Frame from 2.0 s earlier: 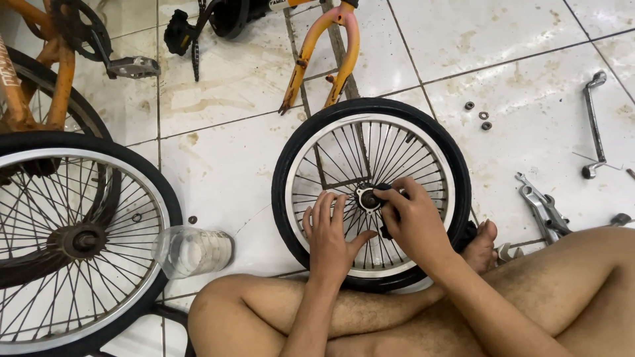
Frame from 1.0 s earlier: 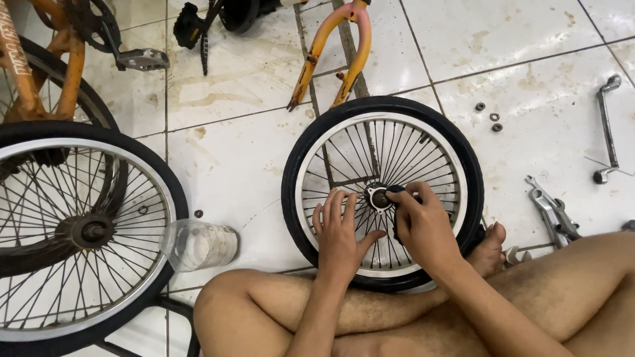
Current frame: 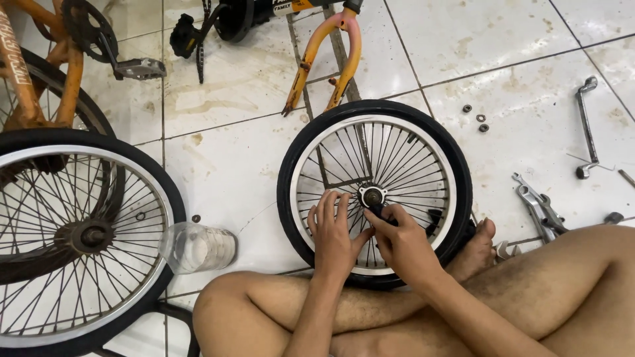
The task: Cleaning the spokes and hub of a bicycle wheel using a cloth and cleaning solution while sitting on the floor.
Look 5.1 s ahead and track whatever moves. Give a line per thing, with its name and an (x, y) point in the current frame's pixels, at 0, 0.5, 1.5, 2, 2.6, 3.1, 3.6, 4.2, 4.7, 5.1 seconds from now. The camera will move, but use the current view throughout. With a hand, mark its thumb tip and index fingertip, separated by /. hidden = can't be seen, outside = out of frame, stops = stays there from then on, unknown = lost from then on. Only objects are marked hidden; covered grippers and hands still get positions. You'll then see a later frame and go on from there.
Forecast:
dark navy cloth: (381, 215) (385, 223) (386, 245) (393, 210) (397, 231) (405, 230) (397, 226) (403, 230) stops
right hand: (380, 228)/(366, 213) (377, 223)/(373, 216) (380, 231)/(378, 221) (392, 207)/(386, 198) (393, 221)/(387, 211) (403, 211)/(397, 201) (392, 218)/(389, 210) (398, 210)/(396, 202) stops

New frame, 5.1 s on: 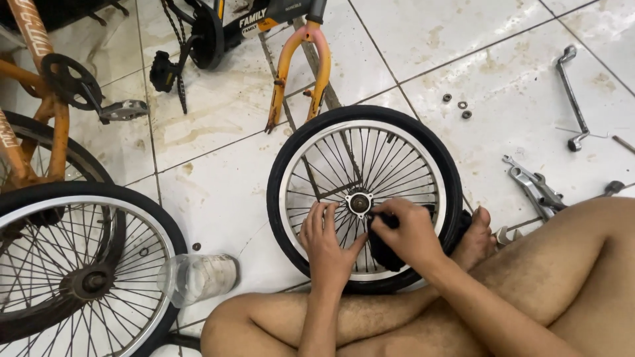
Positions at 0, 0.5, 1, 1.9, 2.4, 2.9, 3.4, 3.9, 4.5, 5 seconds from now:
dark navy cloth: (385, 243) (386, 240) (385, 241) (380, 226) (391, 229) (385, 244) (384, 235) (374, 232) stops
left hand: (364, 236)/(337, 205) (365, 223)/(338, 207) (365, 220)/(338, 208) (363, 224)/(338, 210) (362, 225)/(340, 210) (366, 233)/(341, 209) stops
right hand: (377, 223)/(376, 212) (380, 219)/(380, 209) (380, 219)/(378, 212) (374, 199)/(364, 193) (390, 208)/(381, 200) (385, 215)/(376, 211) (391, 211)/(378, 203) (376, 226)/(368, 212) (376, 226)/(369, 211) (380, 221)/(373, 207)

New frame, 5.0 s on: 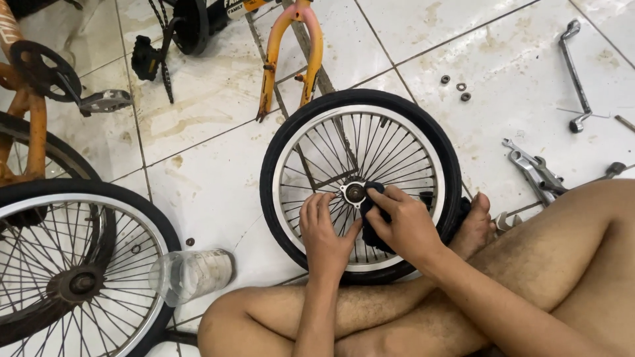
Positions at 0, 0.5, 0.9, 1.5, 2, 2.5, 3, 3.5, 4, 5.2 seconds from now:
small bicycle wheel with black tire and white rim: (360, 188) (359, 188) (359, 189) (362, 200) (361, 192) (342, 180) (323, 220) (329, 213) (299, 238) (318, 217)
dark navy cloth: (373, 220) (372, 220) (452, 181) (457, 195) (444, 200) (434, 205) (409, 223) (358, 258) (298, 278) (273, 266)
clear plastic cup: (195, 275) (195, 275) (195, 275) (195, 275) (195, 275) (195, 275) (195, 275) (195, 275) (195, 275) (210, 273)
left hand: (362, 221)/(335, 196) (359, 221)/(333, 194) (375, 227)/(328, 199) (408, 288)/(399, 239) (390, 271)/(380, 228) (301, 253)/(270, 220) (252, 237)/(250, 231) (260, 248)/(251, 246) (167, 312)/(77, 348) (202, 307)/(138, 319)
right hand: (377, 208)/(369, 193) (374, 214)/(367, 197) (479, 145)/(469, 145) (462, 163)/(442, 173) (465, 171)/(440, 167) (418, 185)/(425, 176) (389, 217)/(396, 206) (337, 300)/(332, 266) (295, 347)/(269, 298) (313, 303)/(290, 279)

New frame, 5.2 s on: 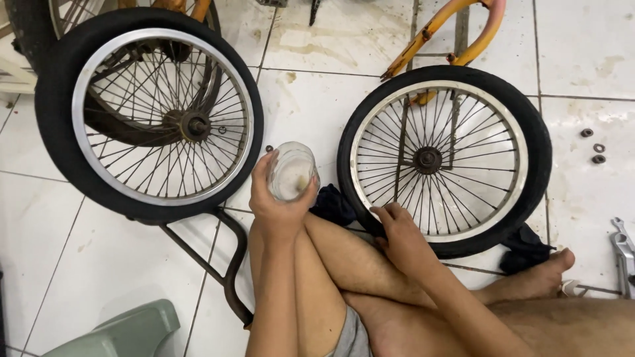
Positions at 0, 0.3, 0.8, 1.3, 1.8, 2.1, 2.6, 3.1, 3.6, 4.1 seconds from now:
small bicycle wheel with black tire and white rim: (443, 162) (449, 160) (459, 154) stops
clear plastic cup: (292, 174) (336, 193) (447, 268) (456, 257) (477, 259) (478, 256) (482, 254) (469, 252) (465, 256) (465, 256)
left hand: (315, 178)/(273, 154) (376, 207)/(330, 173) (478, 296)/(482, 235) (507, 297)/(499, 205) (515, 295)/(520, 226) (515, 292)/(516, 224) (513, 295)/(515, 224) (509, 291)/(507, 222) (510, 291)/(508, 222) (502, 289)/(501, 219)
right hand: (379, 239)/(371, 208) (408, 251)/(394, 221) (480, 262)/(464, 228) (565, 292)/(546, 272) (502, 281)/(482, 255) (458, 266)/(455, 254) (507, 269)/(490, 260) (493, 270)/(489, 263) (510, 262)/(491, 260) (518, 273)/(499, 262)

